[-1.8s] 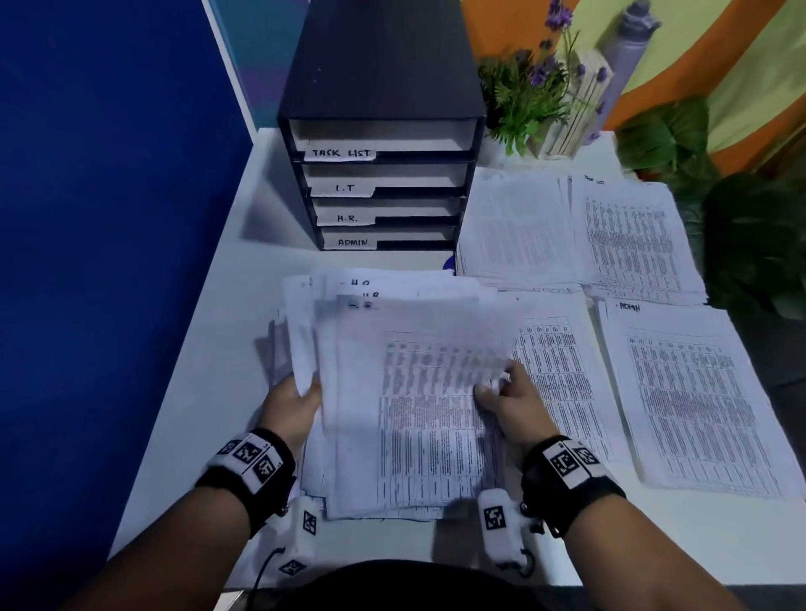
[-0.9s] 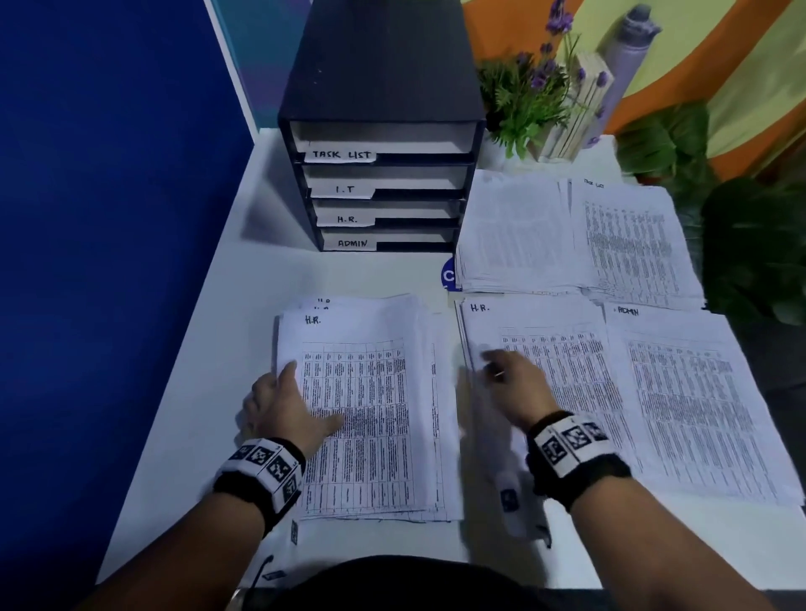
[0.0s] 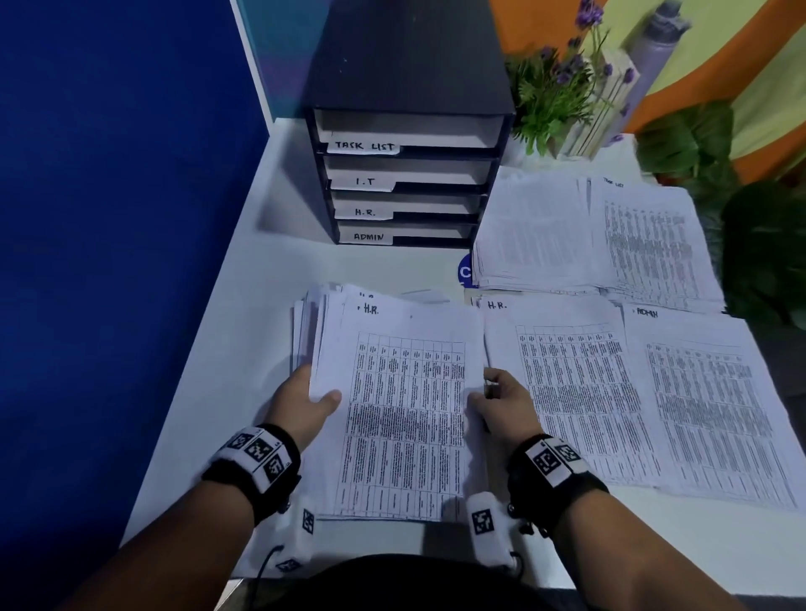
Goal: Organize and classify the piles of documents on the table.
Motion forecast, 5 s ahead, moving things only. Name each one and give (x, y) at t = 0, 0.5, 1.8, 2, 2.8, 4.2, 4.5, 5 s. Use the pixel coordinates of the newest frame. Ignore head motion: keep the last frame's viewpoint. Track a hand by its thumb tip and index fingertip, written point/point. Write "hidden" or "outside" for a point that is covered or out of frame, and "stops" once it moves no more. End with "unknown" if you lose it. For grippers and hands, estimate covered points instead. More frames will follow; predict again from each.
H.R. printed sheets: (401, 407) (411, 408) (415, 420) (412, 414) (416, 352) (558, 377) (549, 384) (549, 384)
H.R. printed sheets: hidden hidden hidden hidden hidden (401, 381) (401, 381) (371, 388)
left hand: (340, 391)/(332, 375) (317, 382)/(315, 368) (314, 374)/(299, 335) (331, 370)/(339, 364) (345, 332)/(323, 274) (506, 392)/(477, 348) (402, 361)/(384, 329) (319, 381)/(308, 397)
right hand: (472, 396)/(474, 382) (483, 401)/(482, 394) (488, 389)/(484, 374) (483, 379)/(479, 363) (483, 340)/(515, 302) (594, 407)/(602, 367) (547, 373)/(535, 352) (440, 386)/(425, 370)

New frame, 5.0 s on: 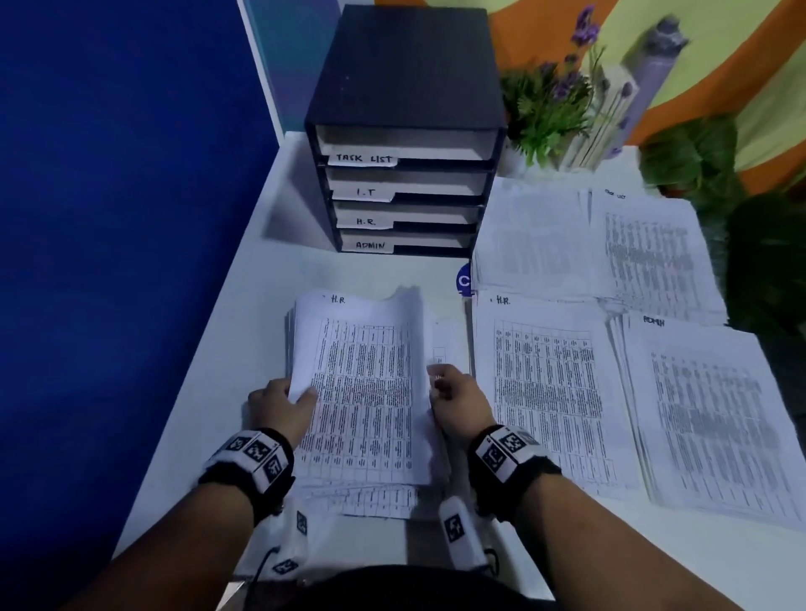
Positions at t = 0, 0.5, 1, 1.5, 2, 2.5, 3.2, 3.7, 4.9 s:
H.R. printed sheets: (363, 391) (328, 381) (453, 254) (378, 397) (407, 409) (418, 400) (557, 383) stops
Task List printed sheets: hidden hidden hidden hidden (354, 348) (348, 366) (399, 390) (405, 406) (403, 428)
left hand: (315, 384)/(306, 399) (278, 392)/(277, 400) (289, 385)/(283, 382) (319, 395)/(322, 394) (307, 383)/(299, 399) (336, 374)/(331, 368) (331, 376)/(317, 362) (325, 362)/(321, 360) (309, 380)/(301, 366)
right hand: (434, 392)/(420, 375) (424, 384)/(435, 384) (536, 271)/(532, 268) (449, 384)/(448, 378) (462, 389)/(466, 396) (473, 387)/(475, 385) (470, 348)/(487, 333) (464, 370)/(464, 362) (459, 395)/(461, 388)

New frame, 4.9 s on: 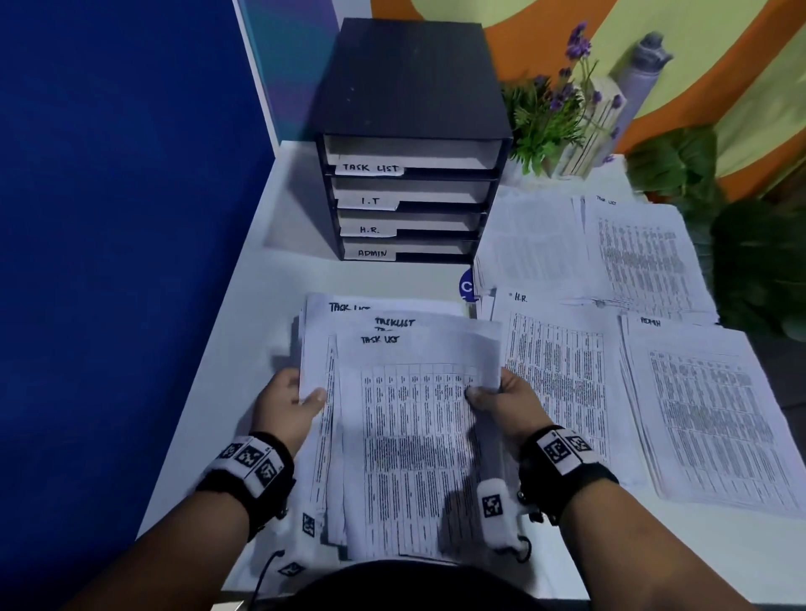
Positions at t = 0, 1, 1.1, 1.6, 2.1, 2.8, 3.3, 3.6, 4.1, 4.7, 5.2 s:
Task List printed sheets: (416, 435) (421, 416) (417, 406) (404, 335) (480, 255) (670, 259) (653, 256) stops
Task List printed sheets: hidden hidden hidden hidden (369, 380) (369, 380) (369, 380) (369, 380) (369, 380) (369, 380) (387, 406)
left hand: (320, 390)/(312, 375) (320, 356)/(323, 369) (317, 339)/(332, 338) (349, 333)/(330, 321) (438, 289)/(437, 275) (512, 347)/(510, 322) (508, 366)/(500, 337) (519, 398)/(502, 368) (530, 433)/(504, 409) (407, 374)/(392, 347) (356, 422)/(337, 386)
right hand: (471, 399)/(474, 392) (484, 392)/(487, 367) (480, 376)/(486, 345) (467, 351)/(504, 299) (569, 332)/(567, 323) (745, 315)/(738, 311) (676, 319)/(673, 310) (694, 384)/(711, 365) (660, 396)/(676, 371) (548, 366)/(538, 362) (433, 397)/(450, 400)

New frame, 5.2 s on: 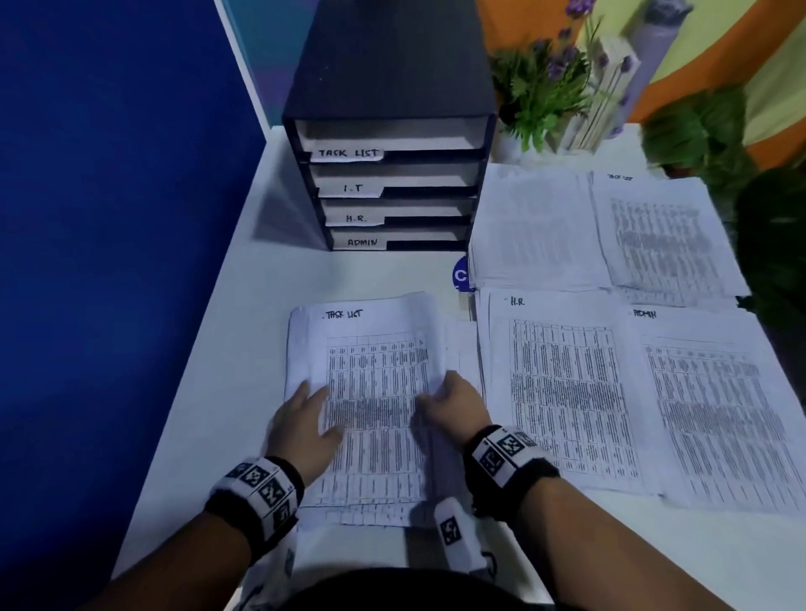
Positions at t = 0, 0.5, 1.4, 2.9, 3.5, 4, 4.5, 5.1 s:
Task List printed sheets: (371, 403) (429, 393) (412, 411) (401, 310) (435, 255) (672, 235) (665, 235) (665, 235)
left hand: (340, 420)/(323, 383) (334, 425)/(293, 379) (312, 433)/(283, 374) (333, 334)/(323, 310) (410, 294)/(403, 289) (512, 325)/(505, 297) (485, 325)/(487, 299) (340, 404)/(288, 372)
right hand: (419, 394)/(436, 397) (500, 402)/(504, 409) (486, 418)/(481, 420) (473, 332)/(491, 306) (533, 331)/(541, 320) (740, 299)/(742, 292) (740, 303)/(781, 289) (463, 394)/(450, 392)

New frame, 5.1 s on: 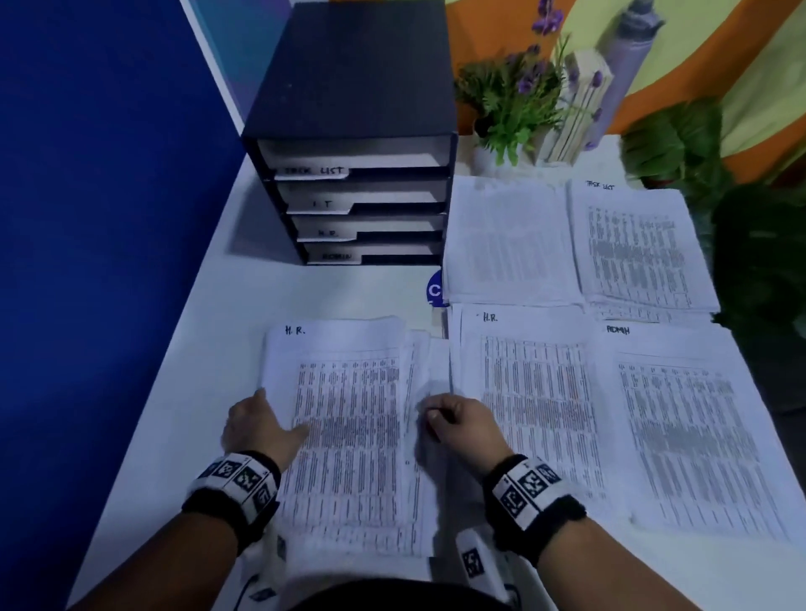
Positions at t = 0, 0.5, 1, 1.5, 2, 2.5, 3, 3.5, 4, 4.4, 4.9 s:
H.R. printed sheets: (343, 426) (365, 432) (377, 436) (382, 443) (484, 417) (353, 430) (329, 437) (305, 442) (293, 455) (381, 427) (497, 486)
H.R. printed sheets: hidden hidden hidden hidden hidden hidden hidden hidden (254, 377) (309, 413) (325, 397)
left hand: (309, 423)/(257, 390) (299, 425)/(276, 395) (296, 419)/(286, 404) (301, 430)/(290, 403) (263, 406)/(255, 390) (286, 389)/(271, 377) (282, 396)/(271, 385) (264, 383)/(255, 384) (249, 372)/(260, 367) (258, 399)/(259, 387) (255, 389)/(259, 391)
right hand: (431, 414)/(417, 412) (418, 417)/(421, 425) (440, 417)/(457, 432) (450, 422)/(459, 430) (570, 406)/(560, 392) (432, 384)/(444, 380) (432, 396)/(423, 372) (433, 397)/(428, 370) (433, 392)/(422, 377) (509, 377)/(511, 355) (546, 358)/(577, 325)

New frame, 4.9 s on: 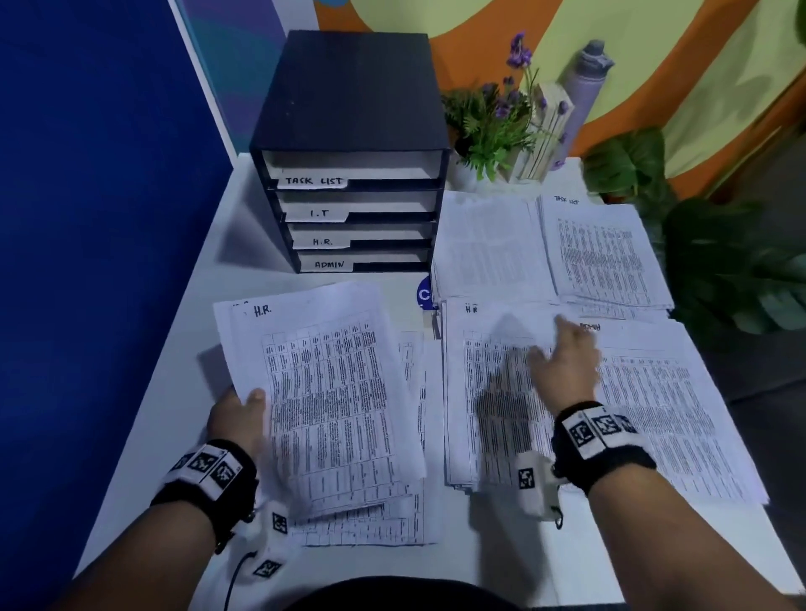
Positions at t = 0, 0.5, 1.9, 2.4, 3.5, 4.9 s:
H.R. printed sheets: (324, 397) (378, 443) (418, 336) (509, 331) (521, 392) (521, 392)
H.R. printed sheets: hidden hidden (375, 389) (375, 389) (375, 389) (369, 434)
left hand: (256, 390)/(258, 393) (294, 430)/(290, 428) (348, 355)/(338, 328) (436, 329)/(433, 312) (486, 405)/(487, 362) (273, 421)/(271, 418)
right hand: (531, 349)/(556, 319) (431, 424)/(436, 423) (483, 350)/(491, 332) (568, 353)/(587, 323) (606, 373)/(604, 362) (443, 410)/(446, 412)

